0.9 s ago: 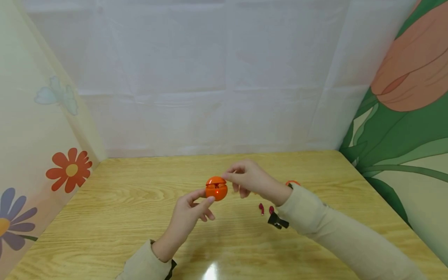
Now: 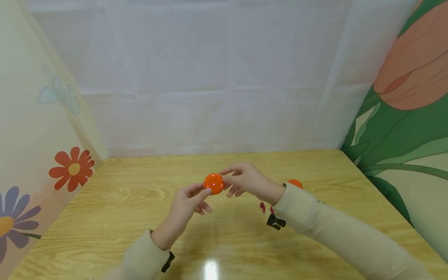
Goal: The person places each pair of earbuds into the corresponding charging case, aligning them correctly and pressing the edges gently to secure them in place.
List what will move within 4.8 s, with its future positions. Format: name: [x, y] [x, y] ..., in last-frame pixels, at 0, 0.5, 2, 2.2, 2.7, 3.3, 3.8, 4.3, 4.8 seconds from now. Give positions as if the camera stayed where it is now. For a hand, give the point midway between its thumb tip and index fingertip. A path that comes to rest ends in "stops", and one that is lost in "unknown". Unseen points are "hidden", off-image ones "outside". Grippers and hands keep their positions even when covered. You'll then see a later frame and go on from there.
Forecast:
orange earbud charging case: [214, 184] [206, 182] [191, 185] [190, 185] [187, 186] stops
left hand: [214, 188] [206, 185] [189, 188] [188, 188] [185, 188] [185, 188] [184, 189] [178, 191] [178, 196]
right hand: [223, 180] [215, 181] [199, 185] [199, 185] [195, 186] [195, 186] [195, 187] [200, 185] [209, 188]

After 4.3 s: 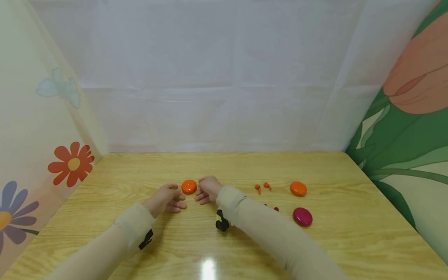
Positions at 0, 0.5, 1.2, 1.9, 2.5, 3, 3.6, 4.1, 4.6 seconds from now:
left hand: [180, 190] [179, 195] [196, 202] [212, 209] [222, 213] [231, 218] [241, 220] [253, 222] [265, 225]
right hand: [202, 185] [212, 189] [225, 193] [240, 201] [249, 201] [259, 201] [275, 200] [286, 203] [294, 205]

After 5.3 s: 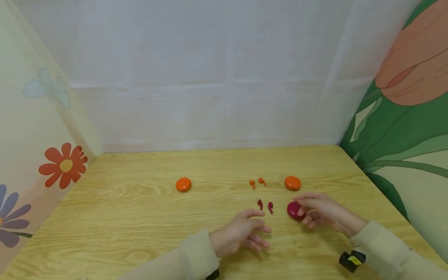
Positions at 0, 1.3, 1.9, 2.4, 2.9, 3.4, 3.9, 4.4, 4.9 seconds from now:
magenta earbud charging case: [295, 211] [295, 211] [297, 212] [294, 213] [280, 209] [268, 210] [257, 208] [249, 208] [237, 203]
left hand: [269, 221] [291, 216] [298, 218] [294, 217] [279, 214] [269, 215] [260, 214] [250, 213] [241, 207]
right hand: [302, 203] [310, 206] [307, 210] [303, 214] [290, 209] [277, 209] [267, 208] [257, 207] [247, 200]

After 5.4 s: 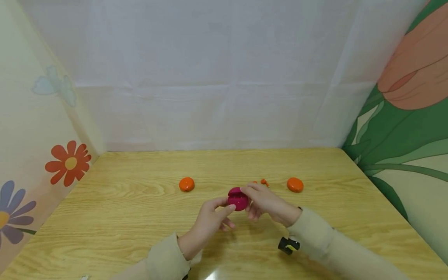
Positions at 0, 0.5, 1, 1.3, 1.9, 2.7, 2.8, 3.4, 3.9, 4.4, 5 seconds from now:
magenta earbud charging case: [238, 199] [235, 196] [230, 194] [228, 195] [229, 197] [229, 198] [229, 198] [231, 197] [232, 197] [235, 198] [237, 199]
magenta earbud: [273, 207] [273, 207] [273, 207] [273, 207] [273, 207] [273, 208] [273, 206] [269, 195] [264, 190] [255, 189] [247, 190]
left hand: [239, 204] [236, 200] [231, 198] [229, 199] [229, 202] [230, 203] [230, 202] [231, 203] [233, 203] [235, 203] [238, 204]
right hand: [242, 195] [247, 191] [269, 194] [276, 198] [275, 205] [276, 205] [276, 202] [273, 193] [267, 189] [260, 187] [252, 188]

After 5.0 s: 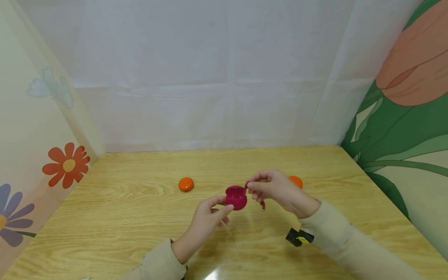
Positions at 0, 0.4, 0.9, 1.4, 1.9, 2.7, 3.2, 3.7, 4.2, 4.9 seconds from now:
magenta earbud: [262, 205] [262, 205] [262, 205] [262, 205] [262, 205] [261, 207] [262, 203] [263, 197] [258, 191] [244, 189]
right hand: [251, 187] [246, 190] [246, 192] [260, 191] [265, 196] [264, 205] [265, 202] [264, 194] [256, 187] [245, 185]

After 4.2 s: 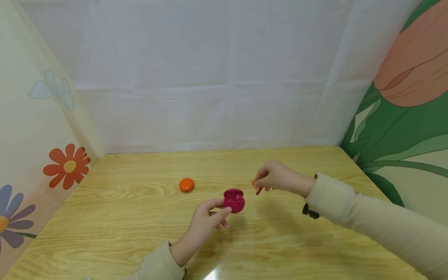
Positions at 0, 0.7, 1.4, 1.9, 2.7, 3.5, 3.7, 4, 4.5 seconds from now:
magenta earbud charging case: [234, 201] [236, 201] [238, 202] [238, 203] [235, 202] [230, 202] [228, 200] [219, 199] [205, 201]
magenta earbud: [259, 191] [245, 189] [236, 194] [234, 196] hidden hidden hidden hidden hidden
left hand: [234, 206] [237, 206] [238, 206] [238, 207] [236, 207] [230, 205] [228, 204] [219, 204] [202, 204]
right hand: [257, 187] [246, 185] [237, 192] [235, 195] [242, 193] [236, 196] [235, 196] [228, 196] [214, 199]

